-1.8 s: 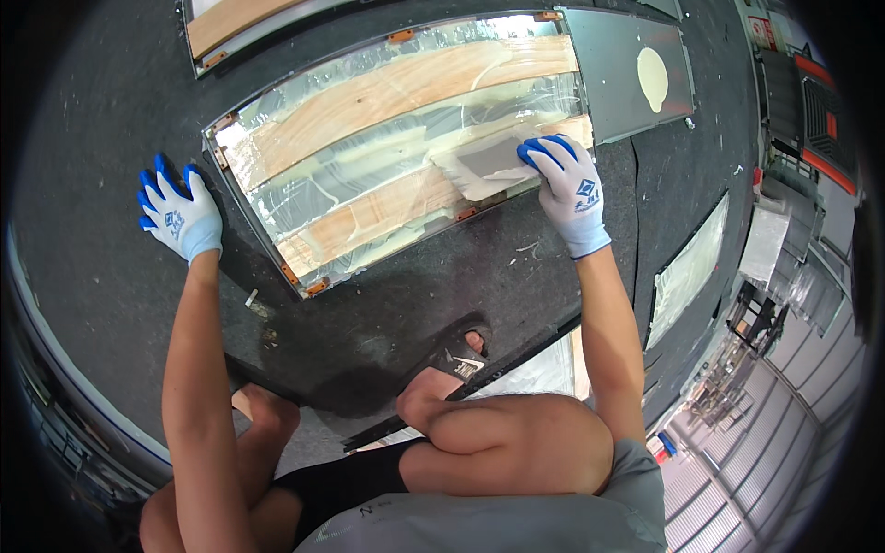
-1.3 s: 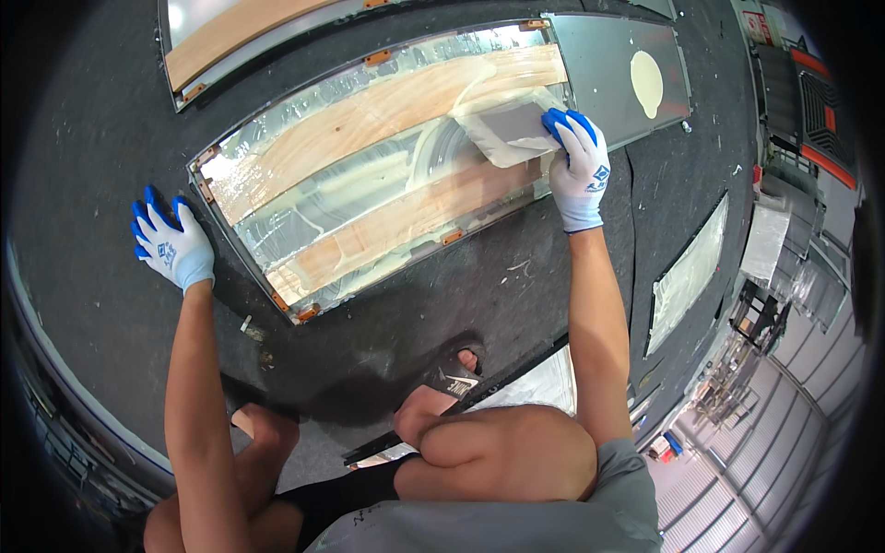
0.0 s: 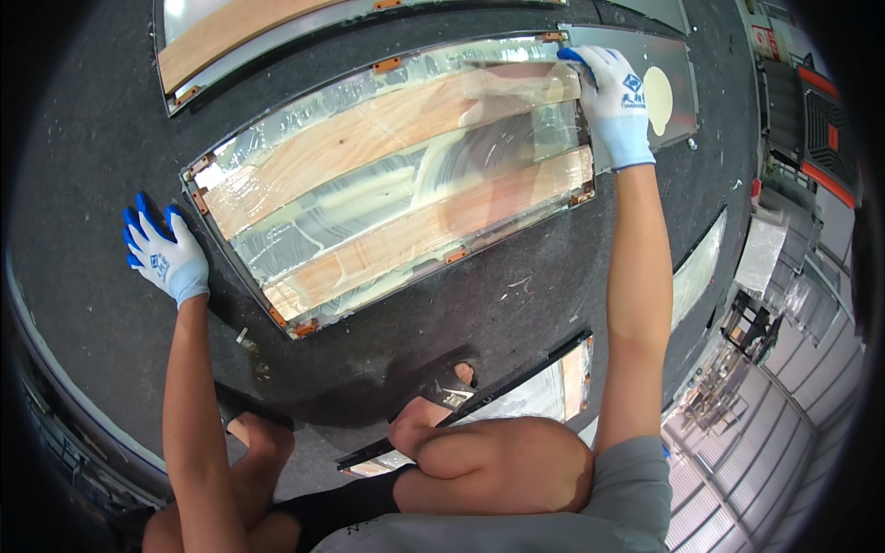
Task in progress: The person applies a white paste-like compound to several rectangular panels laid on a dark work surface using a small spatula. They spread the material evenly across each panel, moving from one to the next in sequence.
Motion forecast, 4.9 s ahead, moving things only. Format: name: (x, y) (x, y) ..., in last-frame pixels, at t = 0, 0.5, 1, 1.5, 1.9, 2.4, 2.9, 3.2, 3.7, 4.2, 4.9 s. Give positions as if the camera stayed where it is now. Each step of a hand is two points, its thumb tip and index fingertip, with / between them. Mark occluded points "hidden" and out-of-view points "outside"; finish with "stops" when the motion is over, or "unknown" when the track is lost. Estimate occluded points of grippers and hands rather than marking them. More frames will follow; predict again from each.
flat metal spatula: (523, 75) (527, 57) (526, 65) (470, 84) (351, 98) (252, 150) (395, 152) (516, 103) (464, 112) (407, 199) (487, 158)
right hand: (576, 69)/(566, 47) (589, 65)/(578, 46) (583, 72)/(569, 51) (535, 84)/(515, 66) (427, 87)/(401, 75) (323, 126)/(290, 121) (468, 165)/(441, 138) (546, 145)/(543, 123) (491, 170)/(487, 162) (472, 211)/(452, 188) (543, 177)/(526, 157)

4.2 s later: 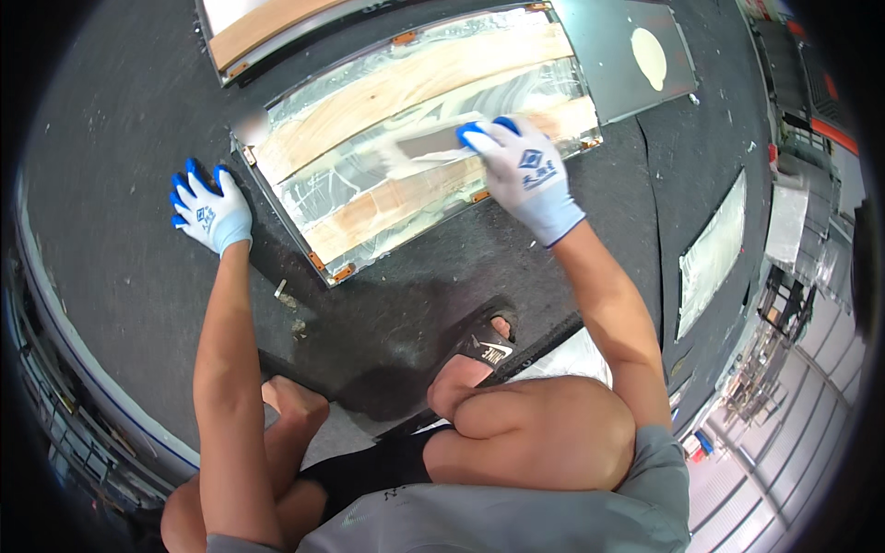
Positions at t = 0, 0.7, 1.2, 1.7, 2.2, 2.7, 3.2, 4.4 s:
flat metal spatula: (433, 145) (500, 113) (523, 120) (508, 145) (545, 116) (532, 115) (501, 102) (329, 201)
right hand: (491, 152)/(470, 132) (552, 126)/(534, 108) (573, 130)/(558, 114) (567, 151)/(547, 134) (591, 123)/(578, 108) (581, 117)/(566, 106) (532, 80)/(530, 69) (389, 190)/(359, 179)

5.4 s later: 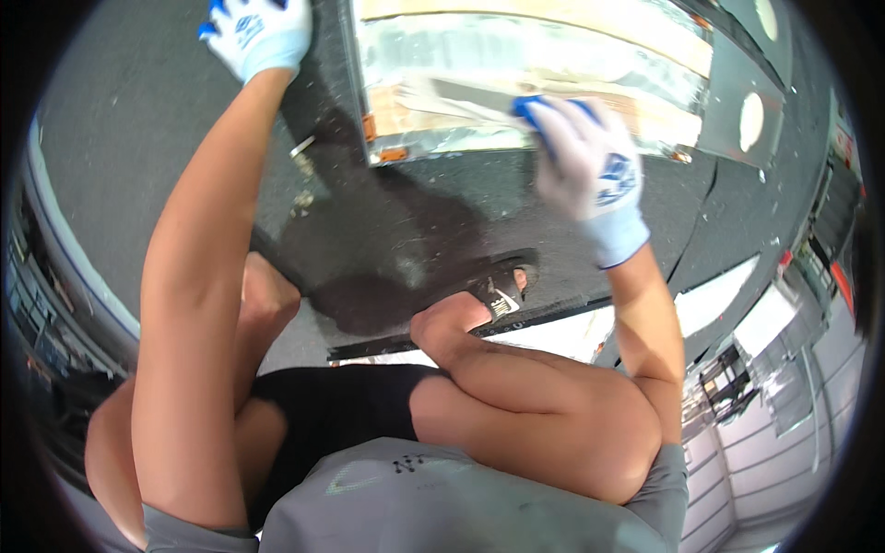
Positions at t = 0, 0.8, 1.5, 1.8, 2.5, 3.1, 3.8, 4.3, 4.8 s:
flat metal spatula: (470, 100) (489, 91) (694, 104) (507, 54) (643, 35) (554, 40) (683, 82) (751, 137) (734, 94)
left hand: outside outside (180, 60)/(181, 20) (167, 156)/(165, 113) (201, 114)/(190, 73) (110, 362)/(97, 338) (469, 422)/(456, 395) (624, 318)/(605, 277) (735, 75)/(736, 51)
right hand: (539, 134)/(518, 105) (524, 140)/(526, 126) (683, 134)/(678, 130) (540, 110)/(542, 105) (641, 64)/(636, 65) (551, 55)/(530, 61) (693, 110)/(676, 95) (755, 152)/(749, 150) (719, 110)/(718, 108)

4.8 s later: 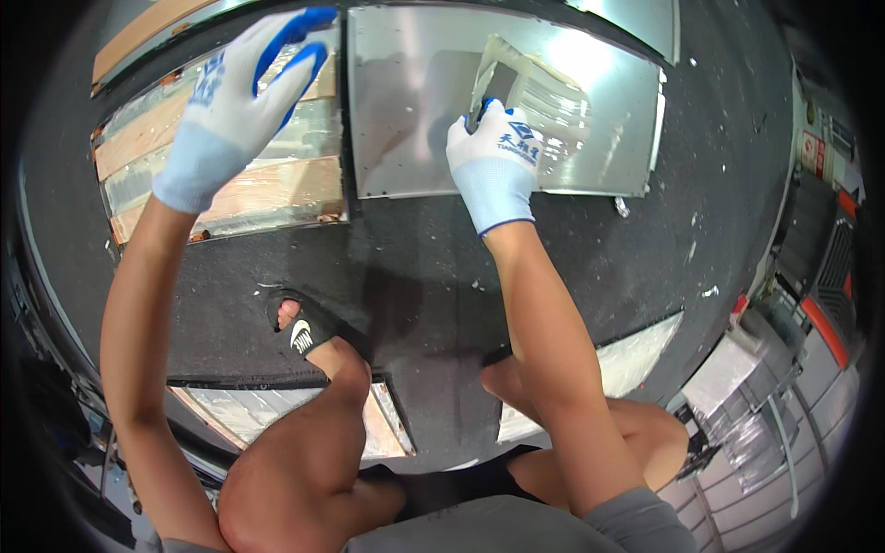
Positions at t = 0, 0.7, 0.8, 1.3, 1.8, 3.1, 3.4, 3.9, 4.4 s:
flat metal spatula: (509, 86) (419, 131) (427, 146) (569, 141) (526, 120) (623, 111) (618, 62) (664, 147) (593, 69)
left hand: (309, 68)/(319, 27) (240, 126)/(242, 88) (240, 124)/(244, 87) (245, 147)/(246, 111) (257, 121)/(265, 87) (271, 184)/(239, 117) (242, 188)/(244, 148) (290, 138)/(297, 90) (269, 148)/(283, 90)
right hand: (470, 120)/(486, 118) (482, 146)/(449, 133) (491, 150)/(459, 144) (601, 136)/(586, 126) (544, 155)/(554, 149) (650, 114)/(657, 102) (652, 64)/(657, 55) (663, 165)/(661, 166) (588, 99)/(595, 100)

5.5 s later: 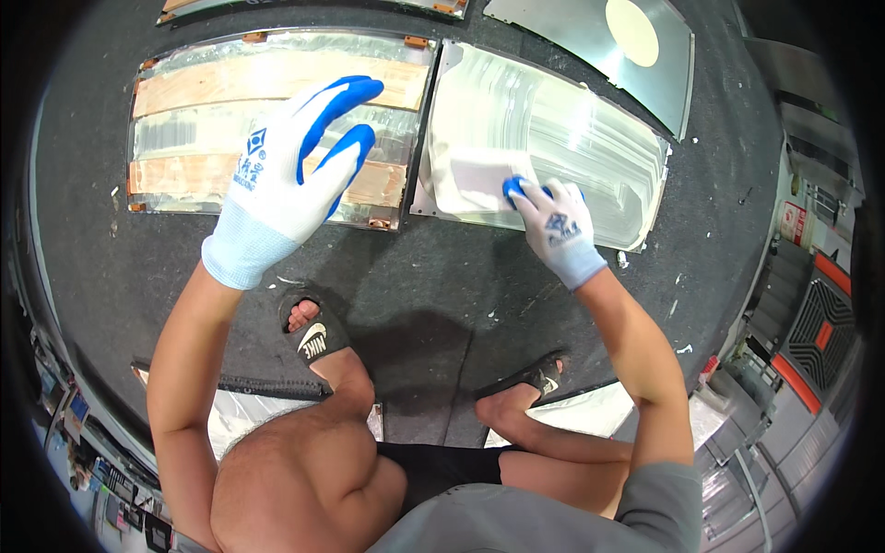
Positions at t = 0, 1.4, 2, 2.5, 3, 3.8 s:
flat metal spatula: (484, 181) (508, 105) (492, 145) (468, 154) (545, 178) (639, 182)
left hand: (365, 143)/(371, 89) (365, 144)/(377, 94) (372, 128)/(384, 93) (393, 132)/(401, 95) (389, 132)/(400, 92) (427, 307)/(450, 279)
right hand: (530, 203)/(514, 184) (510, 124)/(510, 138) (499, 179)/(494, 188) (476, 191)/(478, 200) (555, 205)/(563, 206) (648, 201)/(650, 200)

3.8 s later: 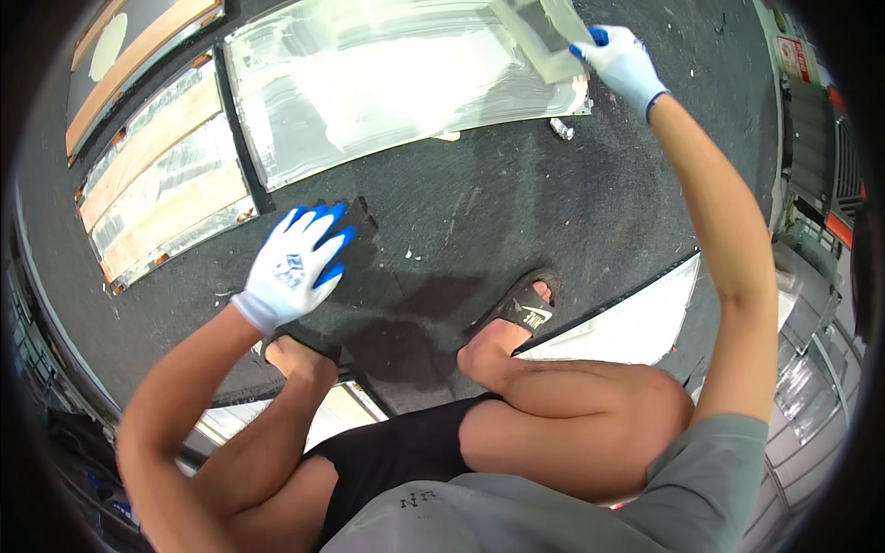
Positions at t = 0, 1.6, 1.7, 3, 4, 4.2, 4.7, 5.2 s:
flat metal spatula: (545, 30) (424, 11) (392, 16) (566, 5) outside (549, 25) (546, 42) (486, 56)
left hand: (332, 272)/(341, 235) (351, 255)/(360, 221) (350, 254)/(359, 220) (356, 252)/(366, 219) (351, 254)/(360, 219) (348, 252)/(358, 219) (339, 254)/(347, 219) (339, 253)/(347, 218)
right hand: (566, 47)/(575, 46) (486, 47)/(497, 49) (428, 50)/(440, 51) (560, 27)/(564, 24) (548, 36)/(551, 27) (554, 58)/(558, 51) (554, 88)/(556, 82) (511, 106)/(512, 94)

